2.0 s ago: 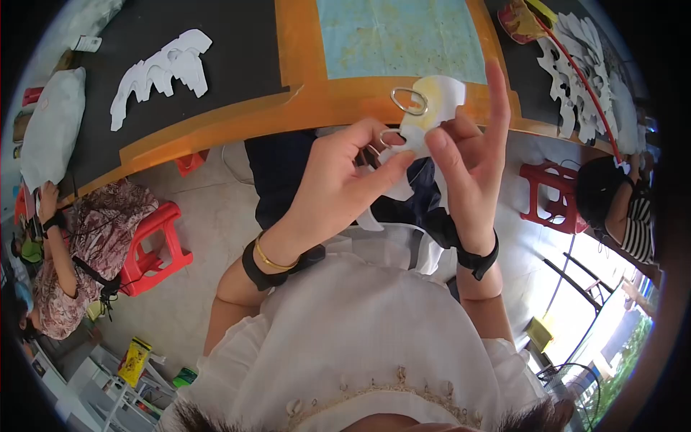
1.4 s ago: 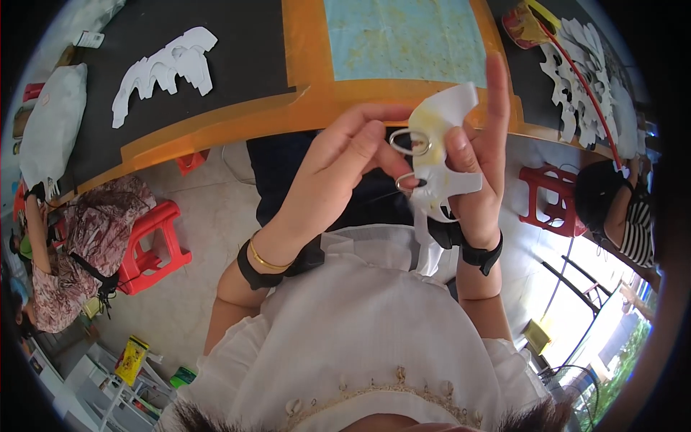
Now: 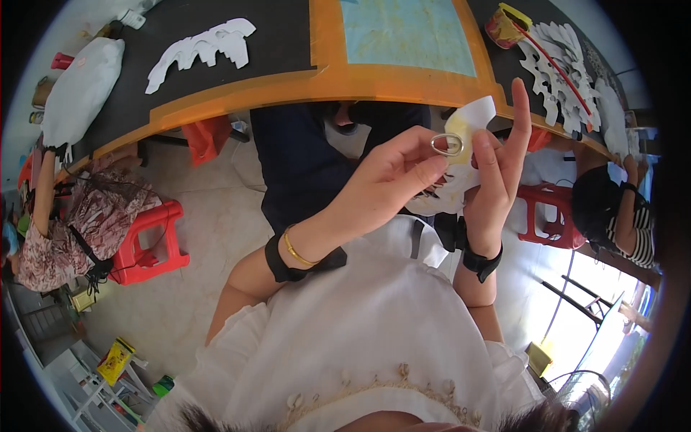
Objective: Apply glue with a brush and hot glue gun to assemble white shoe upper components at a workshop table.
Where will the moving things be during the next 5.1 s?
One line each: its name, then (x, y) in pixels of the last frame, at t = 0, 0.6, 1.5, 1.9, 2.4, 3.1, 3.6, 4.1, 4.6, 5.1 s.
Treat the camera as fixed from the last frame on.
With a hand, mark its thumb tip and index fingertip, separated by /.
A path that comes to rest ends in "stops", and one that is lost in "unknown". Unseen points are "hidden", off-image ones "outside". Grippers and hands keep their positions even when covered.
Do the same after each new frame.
white shoe upper piece with metal rings: (458, 162) (456, 202) (324, 55) (286, 71) (261, 78) outside outside outside outside outside
left hand: (438, 164)/(449, 150) (441, 175)/(456, 178) (278, 41)/(292, 33) (237, 58)/(256, 38) (204, 67)/(222, 46) outside outside outside outside outside
right hand: (480, 139)/(510, 88) (483, 172)/(517, 113) (457, 106)/(443, 92) (391, 136)/(390, 130) (324, 197)/(318, 189) (381, 206)/(363, 196) unknown

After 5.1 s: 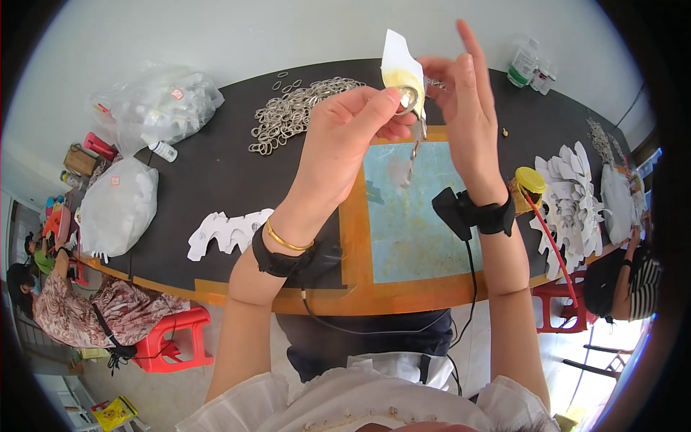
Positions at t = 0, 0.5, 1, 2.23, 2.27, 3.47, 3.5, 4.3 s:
white shoe upper piece with metal rings: (412, 106) (399, 92) (410, 123) (410, 126) (412, 122) (404, 133) (403, 133) (408, 139)
left hand: (391, 92)/(409, 110) (390, 90)/(403, 97) (383, 81)/(384, 94) (391, 88)/(402, 99) (391, 87)/(402, 96) (399, 112)/(395, 104) (399, 114)/(394, 107) (405, 126)/(398, 122)
right hand: (437, 65)/(448, 30) (405, 100)/(413, 99) (417, 99)/(421, 96) (415, 97)/(416, 92) (417, 95)/(419, 90) (417, 92)/(421, 92) (417, 93)/(421, 94) (415, 106)/(437, 88)

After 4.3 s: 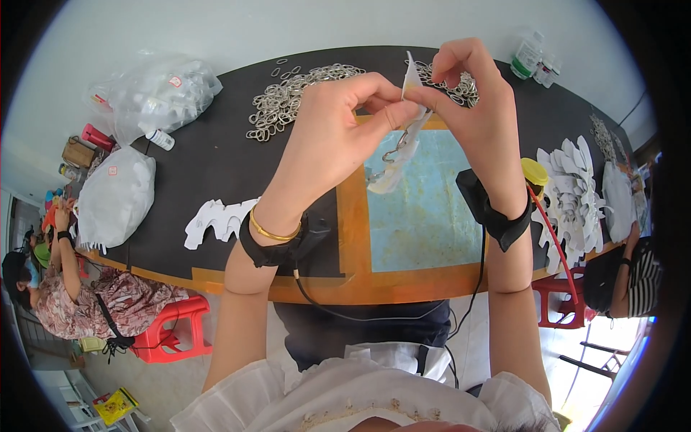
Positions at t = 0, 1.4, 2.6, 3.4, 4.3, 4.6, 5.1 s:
white shoe upper piece with metal rings: (409, 124) (410, 104) (417, 112) (388, 78) (387, 74) (390, 80) (401, 85)
left hand: (406, 110)/(399, 107) (399, 86)/(389, 92) (403, 94)/(404, 95) (384, 73)/(369, 74) (377, 66)/(373, 66) (383, 74)/(378, 73) (387, 72)/(389, 74)
right hand: (416, 91)/(439, 73) (413, 85)/(424, 90) (420, 90)/(424, 57) (396, 79)/(386, 89) (397, 82)/(391, 94) (391, 81)/(387, 88) (407, 81)/(402, 90)

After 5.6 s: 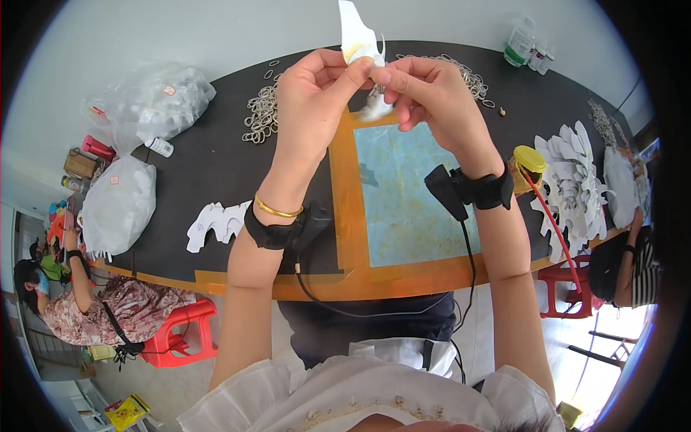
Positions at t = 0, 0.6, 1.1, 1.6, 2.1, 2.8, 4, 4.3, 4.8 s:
white shoe upper piece with metal rings: (370, 65) (356, 64) (376, 72) (372, 72) (387, 69) (400, 83) (387, 75) (390, 76) (388, 88)
left hand: (366, 62)/(364, 60) (340, 55)/(339, 51) (366, 66)/(364, 67) (361, 66)/(362, 64) (371, 70)/(369, 68) (358, 59)/(392, 80) (375, 70)/(376, 62) (375, 70)/(379, 65) (362, 60)/(370, 64)
right hand: (378, 72)/(379, 88) (392, 69)/(388, 79) (377, 77)/(375, 85) (378, 78)/(376, 88) (378, 83)/(372, 63) (382, 92)/(387, 96) (388, 67)/(393, 69) (394, 65)/(392, 72) (382, 66)/(393, 57)

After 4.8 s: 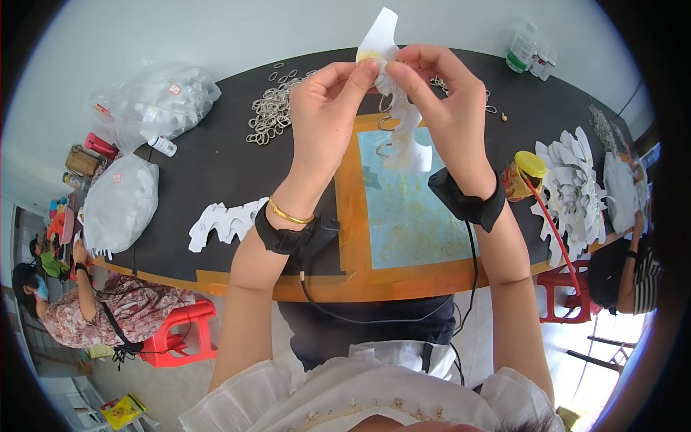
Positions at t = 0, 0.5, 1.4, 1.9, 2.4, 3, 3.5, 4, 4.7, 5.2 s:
white shoe upper piece with metal rings: (395, 93) (396, 98) (389, 108) (405, 105) (395, 113) (405, 127) (410, 139) (402, 116) (401, 94) (401, 91)
left hand: (370, 65)/(377, 69) (375, 68)/(385, 75) (361, 65)/(368, 87) (391, 82)/(399, 84) (385, 97)/(385, 87) (391, 104)/(379, 107) (402, 114)/(383, 125) (393, 99)/(383, 108) (383, 76)/(386, 82) (380, 72)/(387, 87)
right hand: (390, 71)/(400, 63) (390, 83)/(398, 81) (378, 92)/(389, 84) (395, 78)/(400, 70) (394, 79)/(399, 74) (395, 85)/(401, 80) (398, 92)/(403, 48) (391, 76)/(411, 14) (393, 74)/(402, 73) (399, 68)/(410, 76)

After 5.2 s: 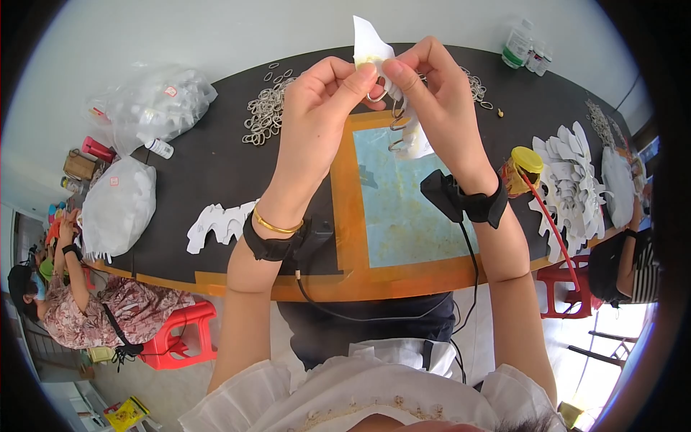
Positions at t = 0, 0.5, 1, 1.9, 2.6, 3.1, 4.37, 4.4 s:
white shoe upper piece with metal rings: (392, 89) (395, 96) (390, 88) (394, 86) (382, 73) (370, 74) (401, 100) (400, 102)
left hand: (369, 70)/(377, 84) (360, 67)/(376, 84) (364, 63)/(377, 73) (372, 72)/(370, 78) (369, 69)/(361, 66) (358, 66)/(359, 67) (388, 82)/(383, 80) (385, 79)/(381, 80)
right hand: (389, 66)/(400, 73) (399, 71)/(414, 28) (391, 62)/(400, 28) (408, 49)/(451, 8) (386, 65)/(444, 20) (377, 78)/(409, 25) (398, 68)/(415, 2) (403, 66)/(416, 1)

